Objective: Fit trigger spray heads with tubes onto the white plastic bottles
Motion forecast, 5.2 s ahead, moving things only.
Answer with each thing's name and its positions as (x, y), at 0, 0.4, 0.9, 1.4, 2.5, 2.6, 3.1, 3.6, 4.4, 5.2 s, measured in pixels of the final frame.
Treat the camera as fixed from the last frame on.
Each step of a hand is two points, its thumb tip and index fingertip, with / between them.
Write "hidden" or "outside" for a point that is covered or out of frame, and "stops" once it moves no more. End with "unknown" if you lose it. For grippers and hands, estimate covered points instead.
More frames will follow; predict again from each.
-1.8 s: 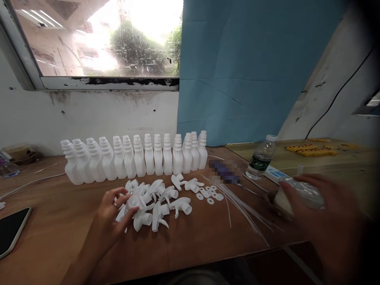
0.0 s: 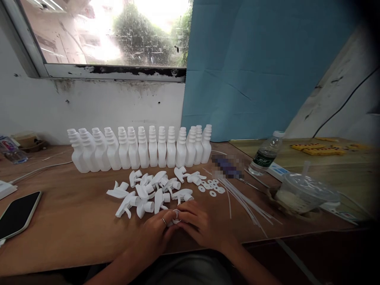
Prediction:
thin translucent dip tube: hidden hidden hidden (244, 185) (185, 179) (185, 179) (191, 180) (198, 170) (195, 170) (174, 181)
left hand: (175, 224)/(180, 221) (173, 224)/(181, 221) (173, 225)/(176, 213) (173, 224)/(176, 208) (174, 226)/(177, 211) (175, 225)/(176, 218) (175, 225)/(173, 223) (175, 225)/(177, 208) (175, 225)/(178, 208) (175, 224)/(176, 223)
right hand: (181, 224)/(174, 219) (180, 224)/(171, 214) (230, 188)/(229, 189) (245, 182)/(244, 185) (183, 180)/(186, 197) (183, 184)/(185, 201) (184, 193)/(186, 209) (190, 180)/(191, 198) (188, 181)/(189, 198) (174, 189)/(176, 207)

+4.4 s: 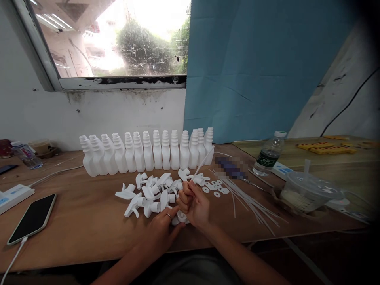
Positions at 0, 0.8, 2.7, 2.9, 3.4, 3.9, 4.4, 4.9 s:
white trigger spray head: (180, 218) (177, 220) (242, 182) (253, 183) (245, 185) (223, 154) (191, 162) (192, 164)
white plastic bottle: (88, 158) (88, 158) (78, 168) (102, 188) (114, 197) (185, 203) (192, 209) (196, 213)
thin translucent dip tube: (198, 170) (178, 181) (203, 170) (194, 169) (197, 182) hidden hidden hidden
left hand: (181, 224)/(183, 208) (181, 223)/(181, 222) (55, 172)/(55, 162) (80, 184)/(81, 176) (96, 190)/(100, 184) (168, 211)/(168, 190) (177, 200)/(172, 176) (187, 167)/(189, 159)
right hand: (191, 180)/(193, 197) (178, 188)/(181, 206) (237, 183)/(234, 178) (249, 185)/(245, 179) (239, 186)/(239, 179) (218, 163)/(216, 156) (191, 170)/(185, 169) (195, 176)/(190, 173)

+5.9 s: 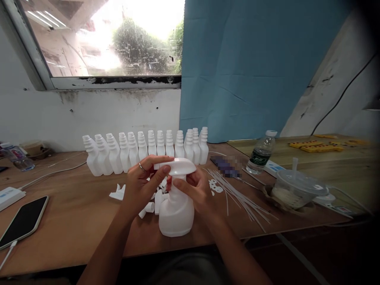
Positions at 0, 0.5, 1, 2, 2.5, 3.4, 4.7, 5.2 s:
white trigger spray head: hidden hidden hidden (170, 176) (22, 132) hidden (7, 145) (7, 145)
white plastic bottle: (176, 211) (176, 213) (176, 214) (174, 220) (35, 165) hidden (32, 173) (32, 173)
white trigger spray head: hidden hidden hidden hidden hidden (143, 192) (145, 188) (171, 222)
left hand: (169, 168)/(172, 161) (166, 173)/(171, 167) (165, 171)/(170, 164) (166, 232)/(167, 208) (39, 171)/(24, 169) unknown
right hand: (176, 180)/(174, 170) (178, 183)/(173, 174) (169, 188)/(170, 173) (166, 204)/(162, 191) (210, 202)/(206, 195) (209, 199)/(206, 199) (204, 194)/(201, 198) (205, 194)/(197, 194)

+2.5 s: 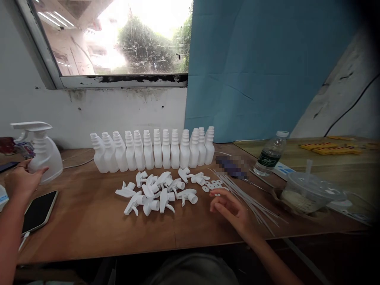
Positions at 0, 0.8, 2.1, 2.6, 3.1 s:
white trigger spray head: (34, 128) hidden (23, 141) stops
white trigger spray head: hidden (149, 190) (150, 186) (178, 221) (178, 215)
small white ring gasket: hidden (206, 189) (206, 193) (205, 194) (190, 204)
right hand: (217, 203)/(213, 195) (216, 199)/(212, 199) (210, 194)/(206, 198) (210, 195)/(202, 194) (196, 206)/(191, 206)

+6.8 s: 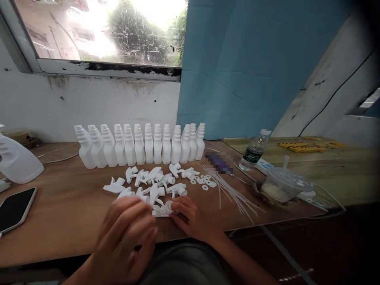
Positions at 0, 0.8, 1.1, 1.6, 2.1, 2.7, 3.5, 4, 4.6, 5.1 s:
white plastic bottle: (85, 149) (85, 149) (85, 149) (85, 149) (85, 149) (85, 149) (85, 149) (84, 149) (70, 145) (108, 162)
white trigger spray head: (163, 210) (169, 209) (170, 210) (170, 209) (169, 210) (168, 212) (171, 227) (232, 219) (255, 186) (259, 183)
thin translucent dip tube: hidden hidden hidden (231, 154) (181, 174) (177, 176) (166, 185) (183, 181) (186, 176) (189, 176)
right hand: (173, 214)/(170, 212) (197, 192)/(193, 189) (227, 187)/(228, 189) (223, 177)/(223, 180) (169, 200)/(173, 202) (169, 203)/(173, 211) (184, 229)/(169, 236) (220, 218)/(226, 204) (239, 194)/(236, 181) (245, 188)/(239, 177)

